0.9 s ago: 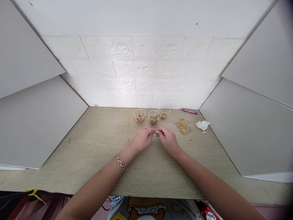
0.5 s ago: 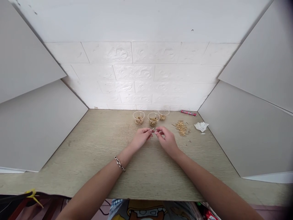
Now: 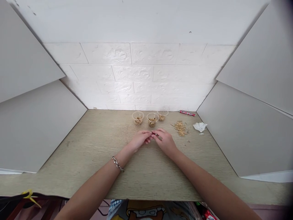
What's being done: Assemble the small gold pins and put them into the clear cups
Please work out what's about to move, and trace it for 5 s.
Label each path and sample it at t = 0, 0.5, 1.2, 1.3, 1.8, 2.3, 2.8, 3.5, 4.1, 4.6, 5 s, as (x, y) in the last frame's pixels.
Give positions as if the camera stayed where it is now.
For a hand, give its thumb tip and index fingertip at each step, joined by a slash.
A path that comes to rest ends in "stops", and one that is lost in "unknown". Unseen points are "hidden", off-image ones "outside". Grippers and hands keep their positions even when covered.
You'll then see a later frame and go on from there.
small gold pin: (152, 133) (152, 133) (152, 133) (150, 132) (149, 129) (153, 131) (156, 131) (155, 131) (153, 132) (154, 132) (165, 109)
left hand: (153, 133)/(154, 137) (153, 132)/(154, 139) (152, 131)/(154, 139) (150, 130)/(152, 136) (149, 131)/(150, 128) (153, 132)/(153, 133) (150, 129)/(150, 126) (148, 130)/(150, 127) (152, 131)/(154, 132) (153, 132)/(154, 133) (149, 129)/(149, 130)
right hand: (154, 135)/(151, 133) (154, 135)/(151, 135) (157, 131)/(156, 134) (156, 132)/(156, 136) (157, 132)/(157, 135) (155, 130)/(153, 130) (158, 129)/(161, 136) (156, 134)/(157, 137) (154, 134)/(153, 134) (154, 134)/(153, 136) (165, 110)/(165, 110)

